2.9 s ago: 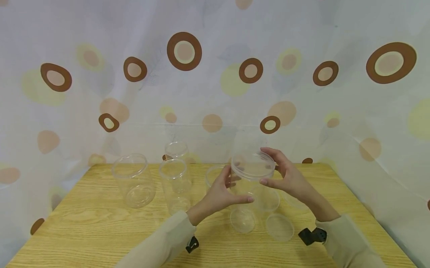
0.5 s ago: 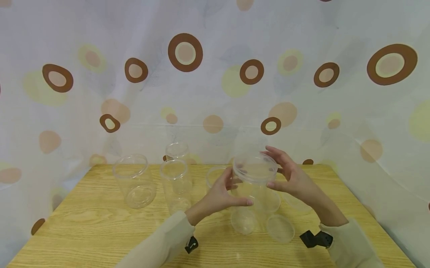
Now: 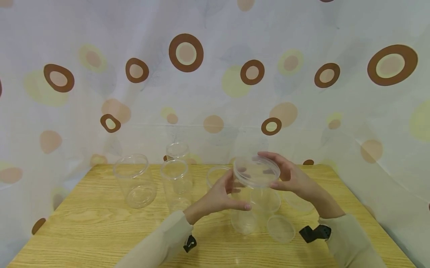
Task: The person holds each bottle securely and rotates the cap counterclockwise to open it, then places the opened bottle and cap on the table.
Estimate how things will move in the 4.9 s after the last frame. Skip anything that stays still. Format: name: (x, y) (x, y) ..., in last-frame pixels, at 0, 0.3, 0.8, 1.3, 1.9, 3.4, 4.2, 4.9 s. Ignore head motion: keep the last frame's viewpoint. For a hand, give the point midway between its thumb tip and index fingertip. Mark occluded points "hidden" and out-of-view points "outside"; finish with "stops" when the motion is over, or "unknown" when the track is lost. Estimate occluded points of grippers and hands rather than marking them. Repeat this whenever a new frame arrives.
wide clear plastic jar: (252, 196) (253, 198) (251, 200) (239, 200) (218, 206) (210, 209) stops
large clear plastic lid: (257, 170) (258, 173) (260, 166) (274, 153) (274, 154) (273, 174) (275, 178) (276, 178)
left hand: (252, 182) (253, 184) (252, 186) (240, 185) (220, 193) (211, 200) (209, 201) (206, 200)
right hand: (266, 167) (268, 168) (271, 160) (280, 151) (276, 154) (271, 166) (271, 172) (273, 167)

